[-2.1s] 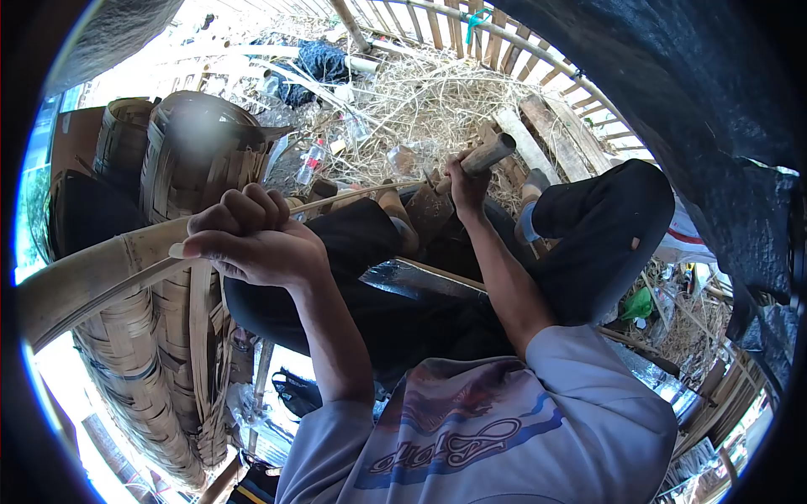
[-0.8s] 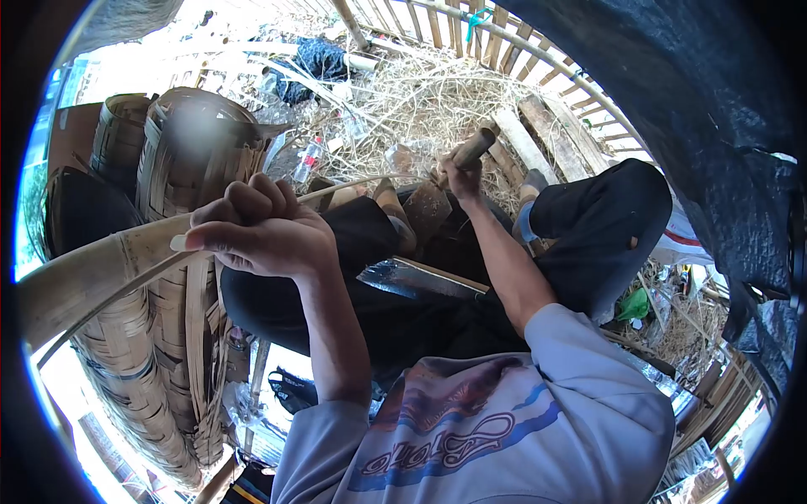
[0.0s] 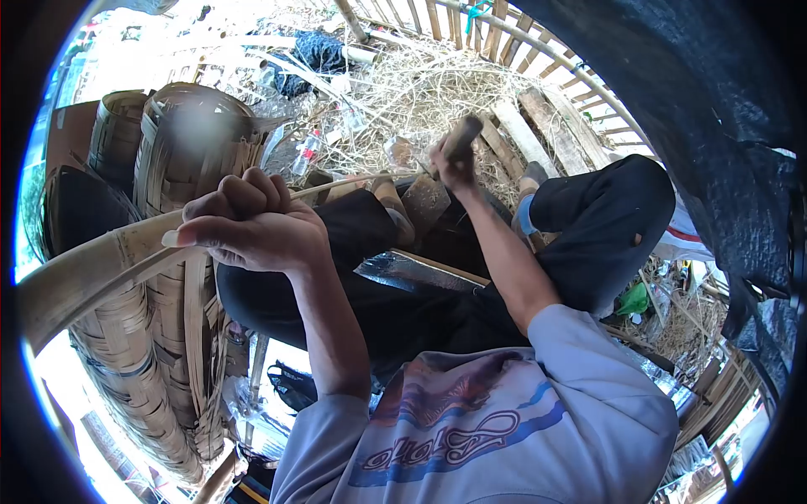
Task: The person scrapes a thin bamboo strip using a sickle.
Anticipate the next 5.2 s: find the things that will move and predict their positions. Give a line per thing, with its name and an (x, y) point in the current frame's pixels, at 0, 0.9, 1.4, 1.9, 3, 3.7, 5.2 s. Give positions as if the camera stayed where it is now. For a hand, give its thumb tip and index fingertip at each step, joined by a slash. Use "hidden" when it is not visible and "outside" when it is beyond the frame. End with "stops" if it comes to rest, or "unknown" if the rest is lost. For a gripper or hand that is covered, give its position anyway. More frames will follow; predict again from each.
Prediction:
right hand: (432, 150)/(438, 152) (440, 139)/(444, 140) (436, 142)/(441, 144) (439, 146)/(444, 148) (436, 142)/(441, 145) (430, 130)/(438, 136) (433, 152)/(441, 149)

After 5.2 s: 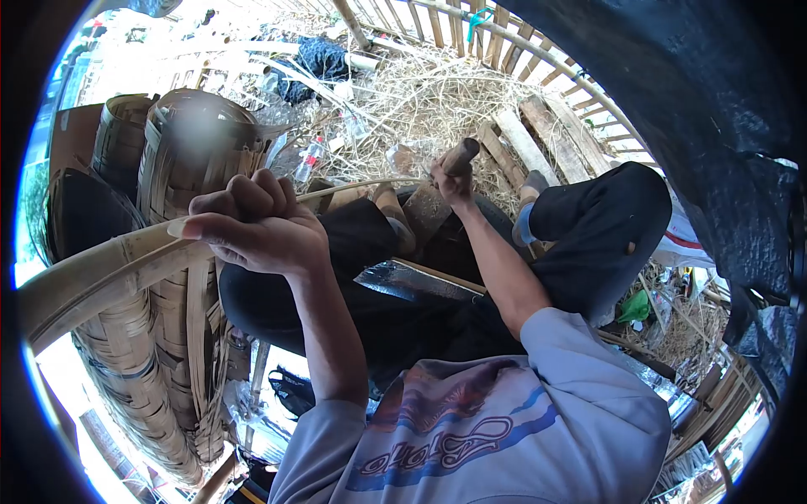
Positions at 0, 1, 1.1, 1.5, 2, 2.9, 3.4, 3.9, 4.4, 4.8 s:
thin bamboo strip: (305, 198) (295, 201) (294, 203) (293, 201) (291, 199) (304, 200) (313, 201) (323, 200) (327, 205) (332, 206)
wooden-handled sickle: (450, 165) (451, 164) (457, 154) (452, 161) (455, 158) (461, 149) (454, 146) (473, 140) (490, 202) (488, 203)
left hand: (180, 229)/(236, 224) (177, 233)/(233, 228) (177, 239)/(229, 232) (177, 234)/(233, 229) (189, 226)/(235, 220) (182, 236)/(238, 225) (178, 267)/(238, 225) (175, 250)/(247, 226) (193, 266)/(258, 230) (193, 273)/(260, 232)
right hand: (434, 162)/(441, 159) (435, 161)/(438, 170) (443, 148)/(443, 156) (436, 159)/(440, 167) (434, 154)/(441, 159) (444, 143)/(448, 149) (432, 144)/(441, 147) (448, 127)/(455, 132) (493, 169)/(512, 176) (489, 170)/(500, 183)

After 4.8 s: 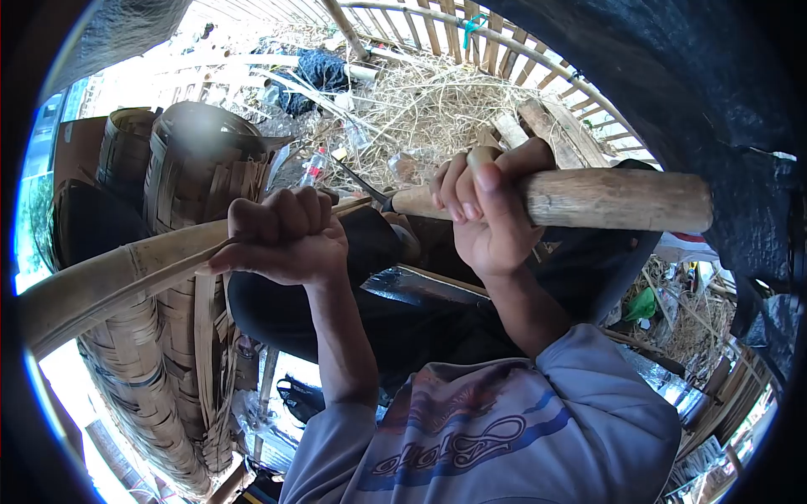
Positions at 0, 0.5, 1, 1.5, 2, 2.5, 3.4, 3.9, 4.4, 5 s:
thin bamboo strip: (338, 209) (341, 210) (338, 208) (336, 205) (341, 210) (341, 205) (342, 205) (347, 202) (351, 200) (330, 194)
wooden-handled sickle: (485, 199) (456, 172) (445, 164) (459, 160) (454, 160) (460, 160) (468, 156) (468, 145) (456, 149) (459, 146)
left hand: (204, 274)/(269, 235) (203, 267)/(271, 232) (203, 263)/(268, 233) (200, 261)/(266, 230) (204, 267)/(269, 231) (201, 263)/(270, 231) (203, 260)/(269, 232) (203, 258)/(271, 232) (206, 251)/(275, 226) (195, 243)/(258, 219)
right hand: (484, 168)/(496, 180) (423, 153)/(440, 162) (420, 154)/(433, 164) (438, 145)/(452, 153) (427, 157)/(439, 163) (437, 151)/(446, 159) (444, 148)/(452, 153) (439, 144)/(451, 148) (432, 150)/(440, 155) (442, 147)/(449, 157)

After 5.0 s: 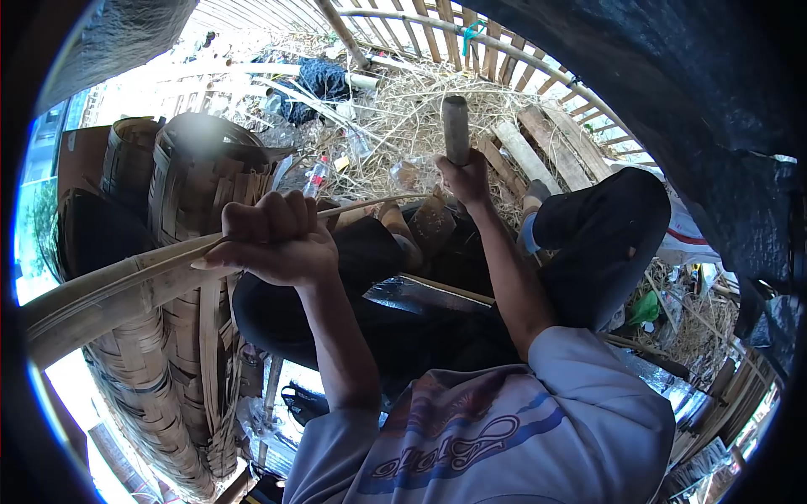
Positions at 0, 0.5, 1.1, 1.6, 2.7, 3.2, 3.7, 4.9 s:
thin bamboo strip: (328, 213) (312, 236) (326, 254) (321, 293) (326, 299) (290, 300) (325, 286) (309, 296)
wooden-handled sickle: (458, 157) (490, 161) (512, 222) (503, 365) (495, 399) (460, 266) (540, 317) (494, 309)
left hand: (200, 262)/(259, 237) (194, 275)/(251, 247) (211, 295)/(267, 265) (243, 344)/(290, 302) (269, 353)/(312, 302) (291, 332)/(337, 282) (259, 327)/(312, 285) (238, 349)/(287, 300)
right hand: (441, 159)/(447, 168) (460, 150)/(472, 154) (509, 188)/(514, 194) (502, 385)/(502, 346) (479, 398)/(509, 374) (416, 249)/(446, 257) (570, 293)/(563, 290) (466, 280)/(483, 281)

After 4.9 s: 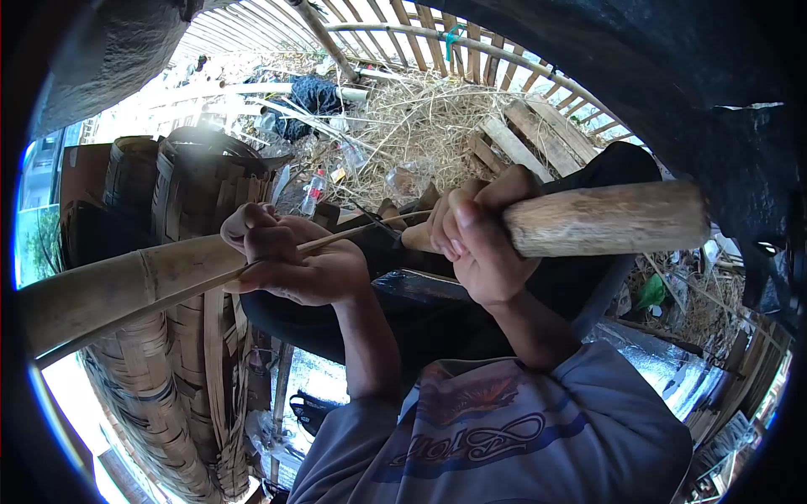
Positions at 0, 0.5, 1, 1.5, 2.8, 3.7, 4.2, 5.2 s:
thin bamboo strip: (310, 244) (319, 244) (309, 241) (305, 234) (307, 179) (248, 129) (273, 140) (273, 129)
wooden-handled sickle: (485, 231) (500, 219) (456, 200) (453, 201) (613, 319) (325, 329) (300, 234) (323, 213)
left hand: (238, 295)/(289, 254) (241, 299)/(295, 254) (233, 290)/(286, 250) (237, 279)/(289, 239) (335, 225)/(352, 216) (301, 238)/(315, 234) (323, 247)/(335, 248) (324, 253)/(336, 264)
right hand: (455, 202)/(472, 205) (509, 189)/(527, 191) (424, 188)/(443, 192) (443, 198)/(449, 207) (673, 389)/(659, 335) (351, 407)/(355, 384) (316, 330)/(321, 303) (339, 336)/(334, 281)

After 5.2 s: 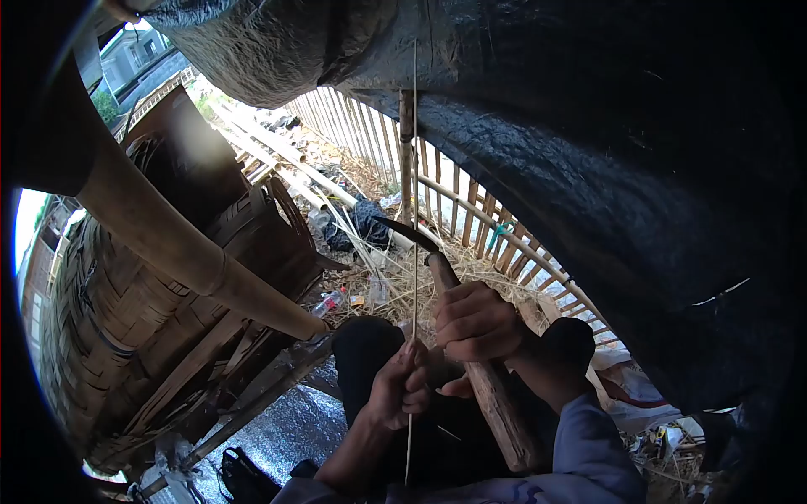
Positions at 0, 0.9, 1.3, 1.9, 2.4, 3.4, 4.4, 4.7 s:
thin bamboo strip: (415, 265) (412, 234) (413, 265) (425, 258) (351, 230) (342, 252) (420, 258) (422, 265)
wooden-handled sickle: (469, 328) (473, 360) (465, 348) (505, 275) (521, 266) (506, 303) (448, 309) (444, 319)
left hand: (408, 351)/(412, 361) (403, 352)/(407, 367) (405, 351)/(410, 366) (422, 367)/(424, 381) (351, 276)/(353, 293) (336, 377)/(349, 392) (414, 397)/(416, 398) (417, 376)/(420, 369)
right hand: (443, 386)/(460, 357) (456, 419)/(468, 390) (445, 397)/(460, 373) (478, 286)/(491, 273) (489, 271)/(502, 268) (483, 312)/(489, 300) (426, 335)/(431, 326) (425, 345)/(426, 330)

